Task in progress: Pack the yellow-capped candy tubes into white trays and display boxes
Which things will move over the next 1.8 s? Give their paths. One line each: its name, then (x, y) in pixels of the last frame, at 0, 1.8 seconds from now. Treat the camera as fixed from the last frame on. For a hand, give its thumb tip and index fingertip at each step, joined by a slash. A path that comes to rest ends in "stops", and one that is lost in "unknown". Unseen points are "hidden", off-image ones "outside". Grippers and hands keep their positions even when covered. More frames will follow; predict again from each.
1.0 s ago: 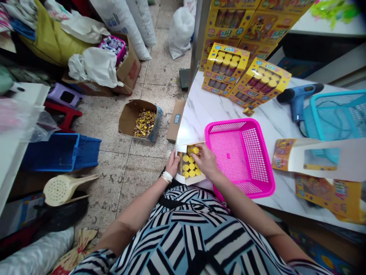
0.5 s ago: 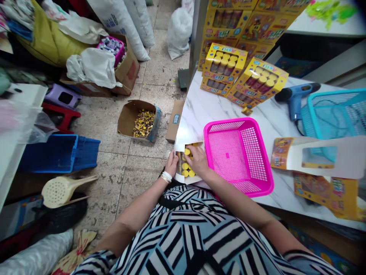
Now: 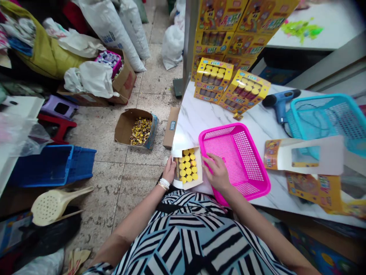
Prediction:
open display box of candy tubes: (188, 168) (219, 164)
pink plastic basket: (233, 162) outside
empty yellow display box with window flap: (303, 156) (317, 155)
left hand: (175, 161)/(173, 156) (209, 160)/(210, 157)
right hand: (205, 166)/(203, 158) (310, 158)/(306, 153)

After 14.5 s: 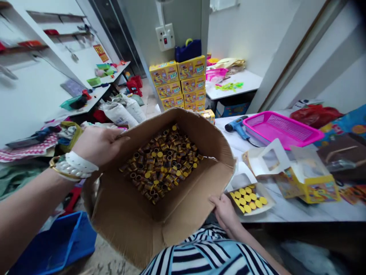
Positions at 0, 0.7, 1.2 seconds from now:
large cardboard carton of candy tubes: (162, 180) (204, 149) (201, 145)
left hand: (128, 137)/(121, 145) (190, 116)/(184, 117) (190, 116)/(185, 115)

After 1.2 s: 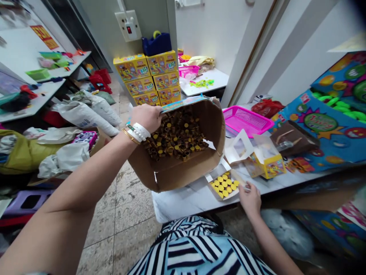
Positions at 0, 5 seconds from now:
open display box of candy tubes: (224, 184) (191, 262)
large cardboard carton of candy tubes: (178, 144) (176, 207)
left hand: (164, 115)/(159, 114) (167, 265)/(183, 237)
right hand: (235, 184)/(241, 182) (176, 195)/(175, 184)

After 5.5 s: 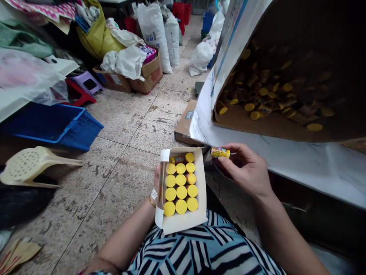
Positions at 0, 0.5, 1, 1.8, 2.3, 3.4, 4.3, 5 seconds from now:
open display box of candy tubes: (181, 189) (198, 188) (194, 184) (196, 184) (198, 188) (194, 180) stops
yellow-capped candy tube: hidden hidden hidden hidden hidden hidden (247, 148) (203, 179)
left hand: (160, 165)/(191, 172) (180, 165)/(202, 167) (178, 163)/(202, 170) (177, 162)/(197, 161) (182, 166)/(193, 169) (174, 171)/(192, 162) (168, 168)/(189, 159) (174, 170)/(190, 162)
right hand: (220, 158)/(222, 149) (204, 164)/(198, 163) (217, 164)/(214, 166) (205, 164)/(204, 155) (195, 165)/(190, 161) (210, 198)/(208, 187) (245, 151)/(247, 141) (201, 188)/(198, 173)

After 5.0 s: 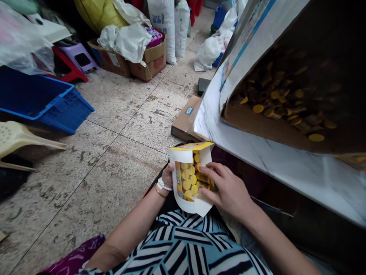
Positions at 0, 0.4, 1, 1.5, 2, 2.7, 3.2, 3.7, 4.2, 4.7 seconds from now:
open display box of candy tubes: (190, 177) (192, 177) (188, 175) (192, 175) (193, 176) (194, 178) (194, 173) (193, 169) (195, 172) (219, 187)
large cardboard carton of candy tubes: (295, 80) (295, 80) (295, 80) (295, 80) (295, 80) (295, 80) (349, 67) (332, 68) (348, 64) outside
yellow-capped candy tube: (203, 188) (207, 186) (202, 185) (209, 184) (210, 186) (212, 188) (210, 188) (209, 189) (214, 192) (248, 205)
yellow-capped candy tube: (203, 177) (206, 175) (202, 175) hidden hidden hidden hidden (208, 176) (211, 178) (242, 186)
yellow-capped candy tube: hidden hidden (256, 130) (211, 163) hidden hidden hidden (205, 166) (208, 166) (236, 170)
yellow-capped candy tube: hidden hidden hidden hidden hidden (207, 157) (205, 156) (203, 155) (205, 155) (233, 154)
left hand: (171, 164)/(189, 158) (168, 161)/(190, 158) stops
right hand: (200, 187)/(198, 170) (234, 137)/(231, 128) (254, 132)/(258, 118) (208, 168)/(205, 155) (288, 111)/(286, 102) (204, 163)/(204, 152) outside outside outside (288, 140)/(300, 132)

